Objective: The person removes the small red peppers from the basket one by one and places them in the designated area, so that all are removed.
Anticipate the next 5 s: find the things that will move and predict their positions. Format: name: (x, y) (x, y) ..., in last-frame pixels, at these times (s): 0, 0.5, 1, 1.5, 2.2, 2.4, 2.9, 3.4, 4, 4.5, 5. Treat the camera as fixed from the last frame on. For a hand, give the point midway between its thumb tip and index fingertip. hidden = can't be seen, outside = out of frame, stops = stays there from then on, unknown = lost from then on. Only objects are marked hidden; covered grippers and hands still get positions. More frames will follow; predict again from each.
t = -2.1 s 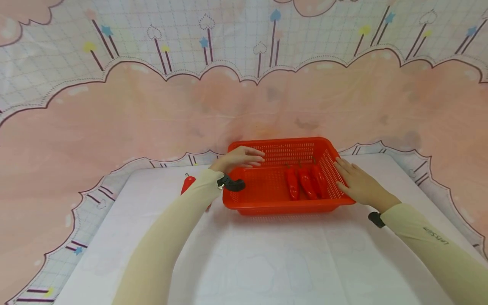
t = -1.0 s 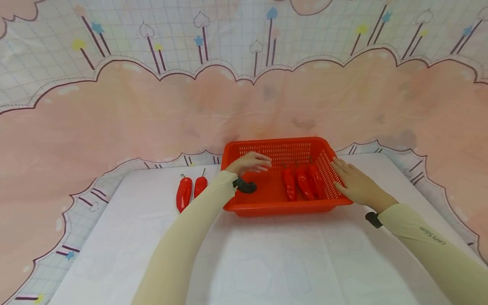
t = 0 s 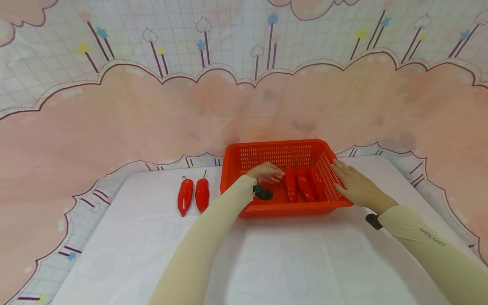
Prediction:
small red pepper: (291, 185) (291, 185) (292, 187) (292, 188) (292, 189) (293, 189) (293, 189) (295, 190) (297, 189) (294, 189) (294, 196)
left hand: (281, 175) (280, 175) (282, 176) (283, 179) (284, 182) (285, 182) (287, 184) (288, 185) (288, 183) (288, 183) (290, 189)

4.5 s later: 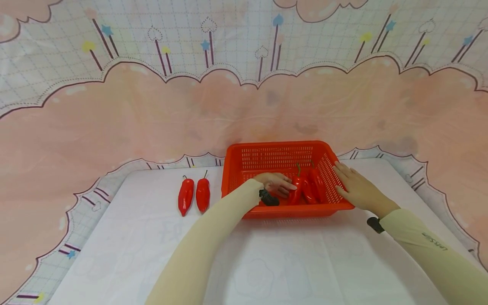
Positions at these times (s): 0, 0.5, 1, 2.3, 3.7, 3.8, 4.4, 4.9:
small red pepper: (296, 191) (296, 197) (296, 201) (297, 199) (288, 172) (285, 169) (274, 163) (264, 162)
left hand: (289, 184) (291, 190) (290, 198) (289, 197) (279, 163) (278, 162) (266, 157) (256, 156)

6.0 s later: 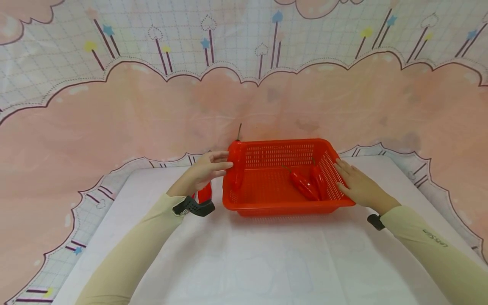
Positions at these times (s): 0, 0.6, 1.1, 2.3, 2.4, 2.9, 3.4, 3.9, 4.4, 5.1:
small red pepper: (236, 165) (221, 171) (215, 176) (200, 187) (197, 187) (186, 189) (175, 190) (171, 192) (170, 194) (170, 196)
left hand: (226, 158) (213, 161) (207, 167) (190, 181) (188, 181) (176, 182) (167, 184) (163, 186) (162, 188) (161, 191)

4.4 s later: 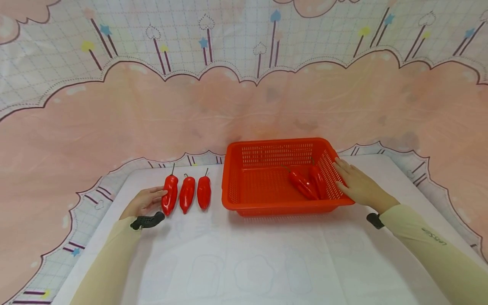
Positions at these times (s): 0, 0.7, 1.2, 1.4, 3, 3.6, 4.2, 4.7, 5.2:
left hand: (161, 189) (160, 191) (160, 191) (160, 191) (160, 190) (157, 185) (146, 179) (148, 174) (158, 170)

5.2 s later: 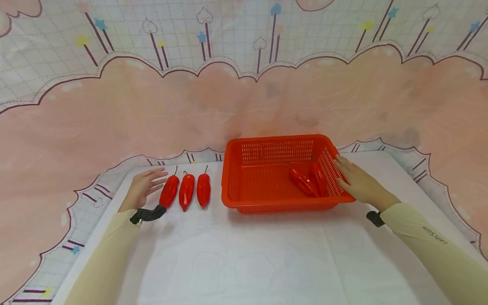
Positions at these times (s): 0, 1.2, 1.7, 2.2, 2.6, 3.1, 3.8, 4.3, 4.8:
left hand: (157, 168) (179, 163) (187, 162) (195, 161) (207, 157) (228, 152) (255, 153) (268, 157) (273, 159)

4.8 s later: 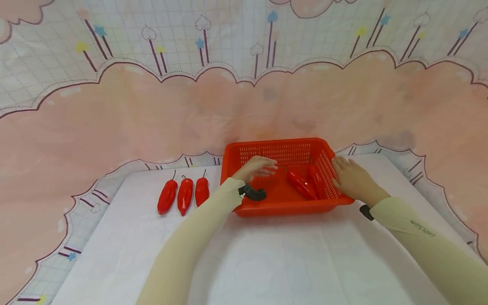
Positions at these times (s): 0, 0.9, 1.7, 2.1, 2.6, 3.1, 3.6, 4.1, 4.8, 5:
small red pepper: (300, 184) (300, 184) (300, 184) (301, 184) (303, 185) (304, 186) (306, 188) (308, 188) stops
left hand: (271, 162) (279, 169) (284, 170) (284, 171) (288, 173) (287, 175) (290, 176) (292, 177) (297, 180) (299, 181)

